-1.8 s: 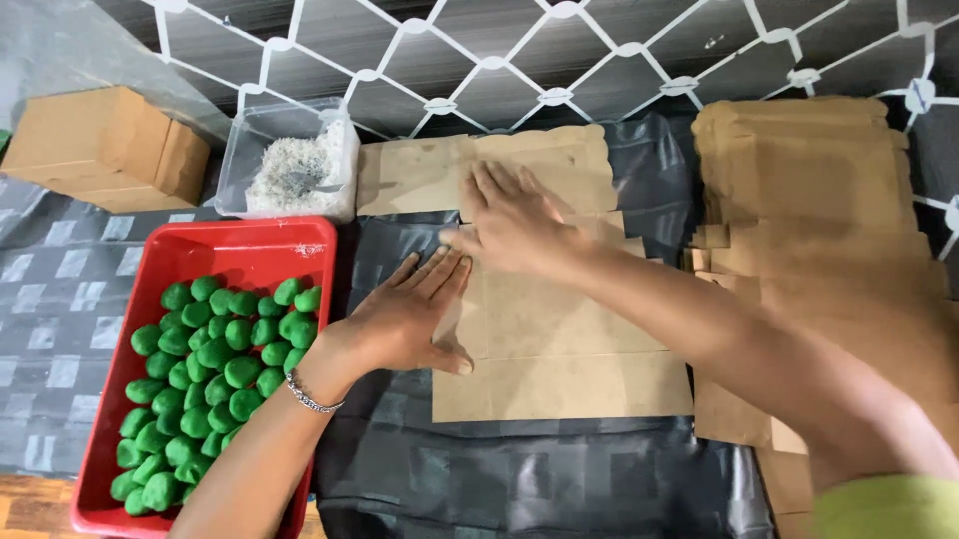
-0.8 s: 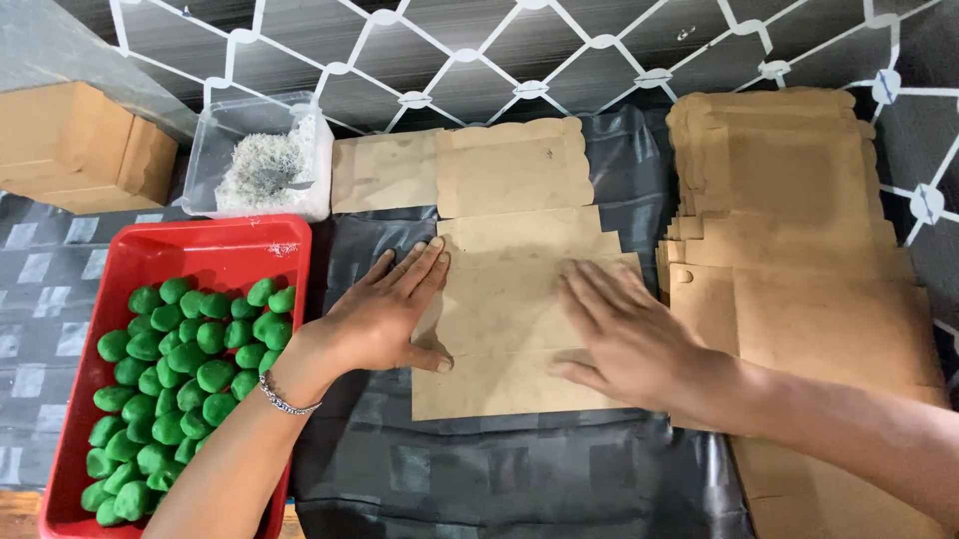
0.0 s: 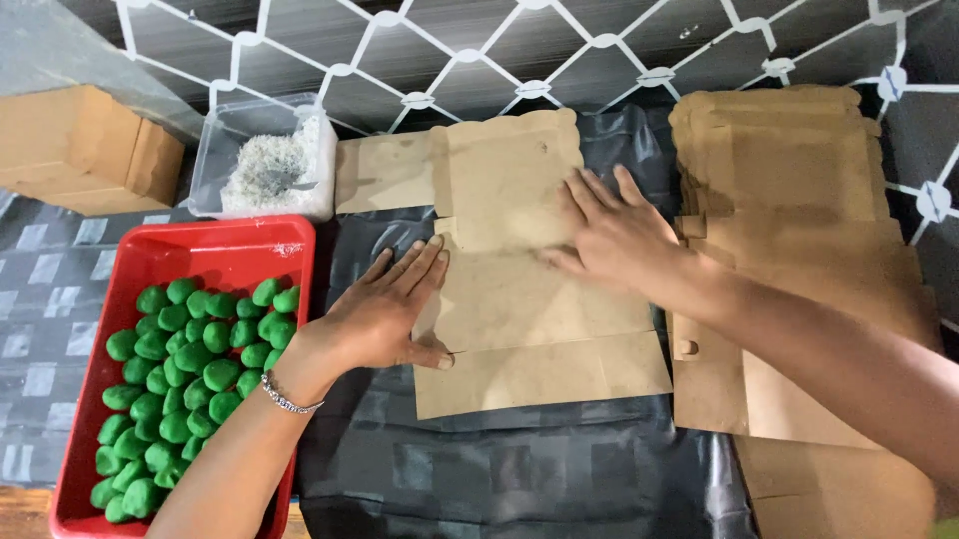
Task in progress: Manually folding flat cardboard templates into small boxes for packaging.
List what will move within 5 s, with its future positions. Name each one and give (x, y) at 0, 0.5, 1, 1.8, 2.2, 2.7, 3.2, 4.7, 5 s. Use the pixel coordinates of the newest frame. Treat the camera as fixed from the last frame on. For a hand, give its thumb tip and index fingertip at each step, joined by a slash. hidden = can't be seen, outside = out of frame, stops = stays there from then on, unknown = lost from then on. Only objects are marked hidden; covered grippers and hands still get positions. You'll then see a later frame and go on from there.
flat brown cardboard box template: (524, 258) (523, 259) (528, 260) (533, 249) (530, 240) (529, 241) (530, 235) stops
left hand: (449, 369)/(442, 260) (445, 363)/(444, 256) (478, 419)/(509, 349) (492, 398)/(507, 324) (464, 360)/(474, 346) (464, 349)/(450, 350) (461, 334)/(448, 330) (461, 319)/(472, 296) (459, 322)/(474, 301)
right hand: (544, 258)/(560, 187) (522, 443)/(480, 367) (591, 407)/(580, 343) (584, 376)/(571, 350) (605, 329)/(604, 326) (604, 320)/(617, 331) (610, 312)/(587, 295) (604, 302)/(579, 290) (606, 317)/(577, 299)

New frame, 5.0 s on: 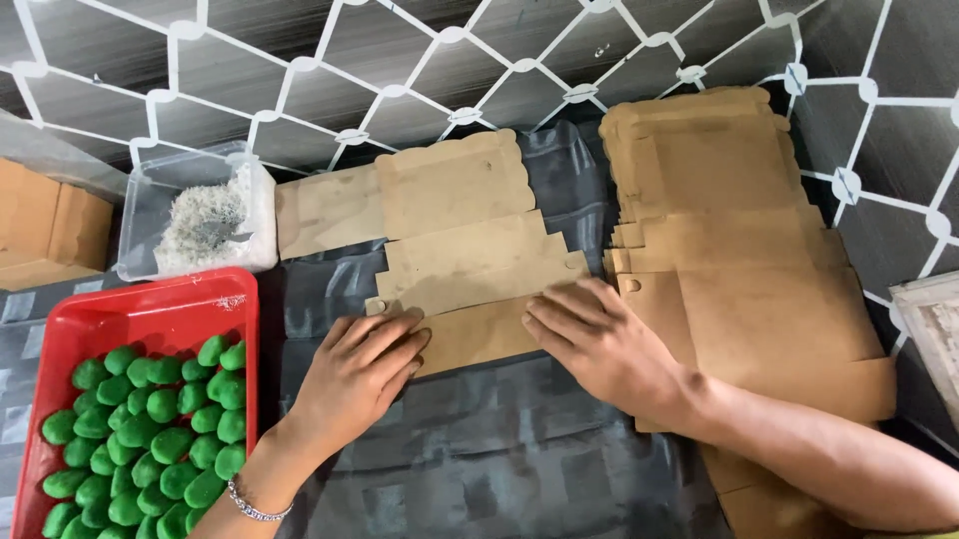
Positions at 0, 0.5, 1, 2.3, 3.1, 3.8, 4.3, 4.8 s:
left hand: (414, 358)/(426, 334) (416, 364)/(427, 336) (495, 454)/(497, 350) (467, 434)/(466, 337) (465, 335)/(451, 325) (453, 375)/(446, 326) (481, 374)/(466, 324) (458, 361)/(450, 323)
right hand: (558, 334)/(528, 320) (509, 451)/(487, 360) (511, 433)/(511, 338) (510, 427)/(505, 340) (506, 351)/(532, 323) (507, 363)/(521, 331) (513, 352)/(516, 319) (530, 350)/(527, 314)

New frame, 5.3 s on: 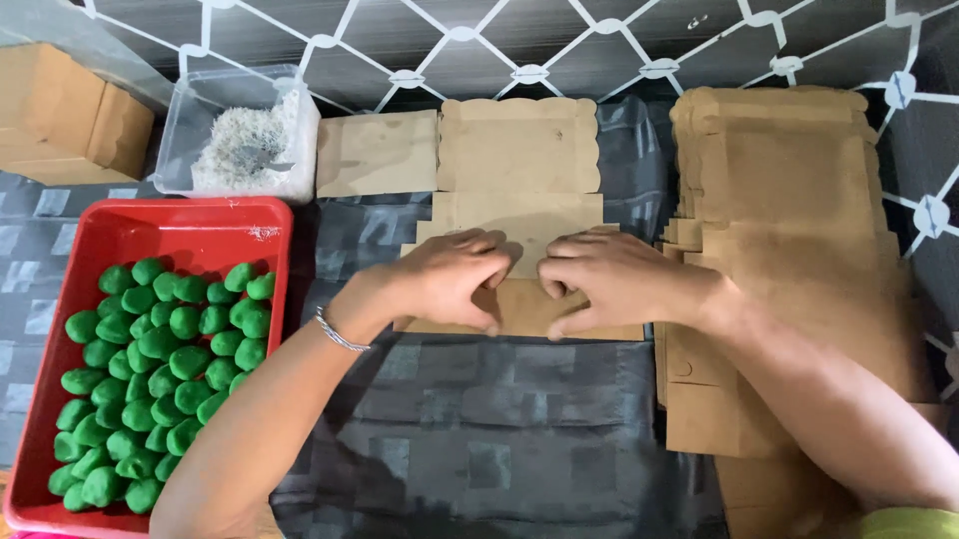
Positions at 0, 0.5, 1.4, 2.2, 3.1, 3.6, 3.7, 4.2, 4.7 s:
left hand: (501, 335)/(486, 288) (498, 338)/(487, 285) (503, 317)/(486, 284) (487, 317)/(482, 284) (495, 327)/(488, 283) (499, 309)/(488, 283) (508, 306)/(489, 284) (492, 328)/(487, 283) (492, 329)/(485, 284)

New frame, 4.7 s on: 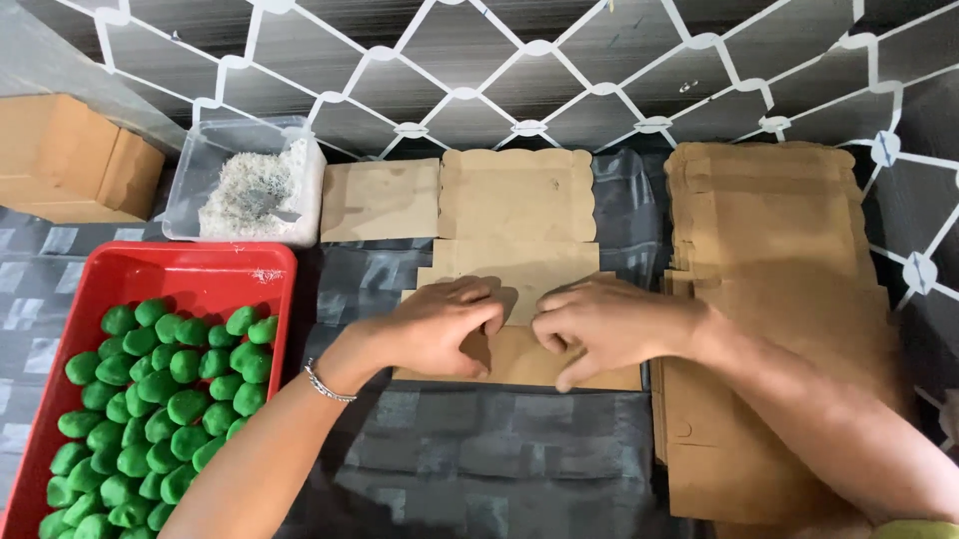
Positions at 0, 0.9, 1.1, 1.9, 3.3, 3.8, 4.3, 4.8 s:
left hand: (491, 380)/(484, 334) (519, 389)/(492, 331) (519, 393)/(504, 318) (500, 396)/(487, 333) (475, 398)/(472, 345) (467, 375)/(469, 344) (492, 391)/(472, 346) (492, 378)/(477, 340)
right hand: (549, 384)/(568, 355) (541, 395)/(564, 352) (540, 397)/(563, 350) (544, 396)/(560, 349) (585, 395)/(555, 355) (538, 387)/(544, 343) (529, 394)/(539, 342) (541, 391)/(557, 351)

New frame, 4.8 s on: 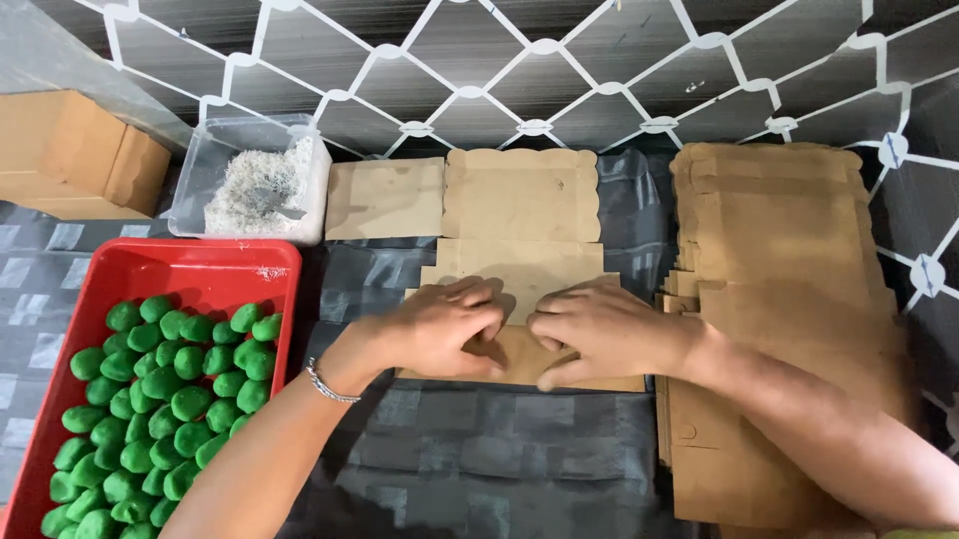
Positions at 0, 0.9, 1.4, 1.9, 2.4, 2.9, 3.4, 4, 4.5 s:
left hand: (495, 376)/(480, 337) (527, 386)/(499, 327) (523, 380)/(508, 320) (506, 382)/(496, 332) (502, 385)/(494, 336) (496, 385)/(489, 336) (520, 377)/(493, 334) (498, 375)/(488, 337) (484, 365)/(493, 334)

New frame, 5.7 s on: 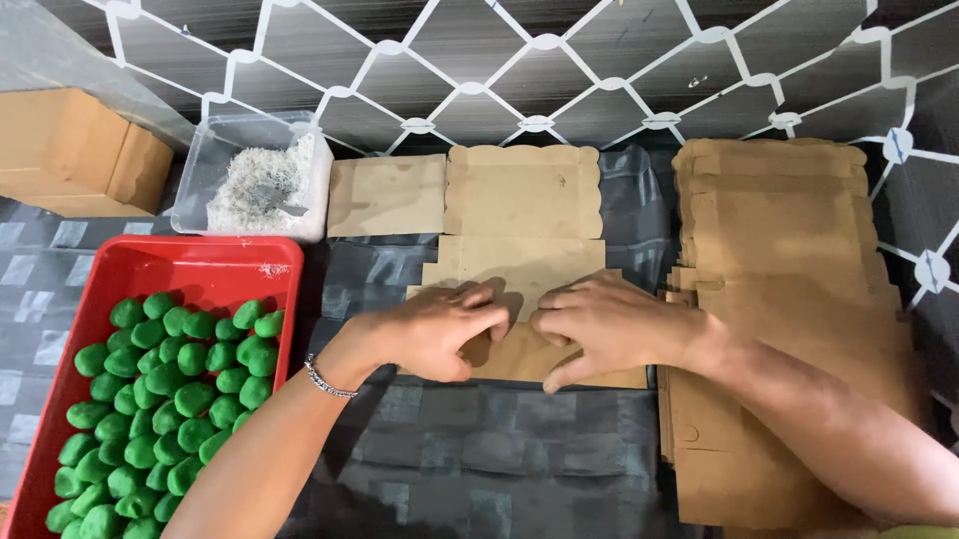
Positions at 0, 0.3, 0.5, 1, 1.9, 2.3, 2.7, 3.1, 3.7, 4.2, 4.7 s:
left hand: (468, 371)/(493, 334) (467, 377)/(492, 338) (478, 382)/(492, 339) (480, 371)/(486, 339) (448, 369)/(485, 343) (456, 367)/(486, 344) (456, 367)/(487, 345) (459, 368)/(485, 346) (514, 377)/(504, 325) (509, 380)/(499, 319) (499, 380)/(517, 305)
right hand: (545, 391)/(571, 349) (551, 391)/(574, 346) (549, 392)/(572, 346) (555, 391)/(571, 345) (586, 392)/(565, 350) (576, 387)/(567, 345) (566, 388)/(570, 346) (548, 388)/(573, 345) (543, 379)/(572, 341) stops

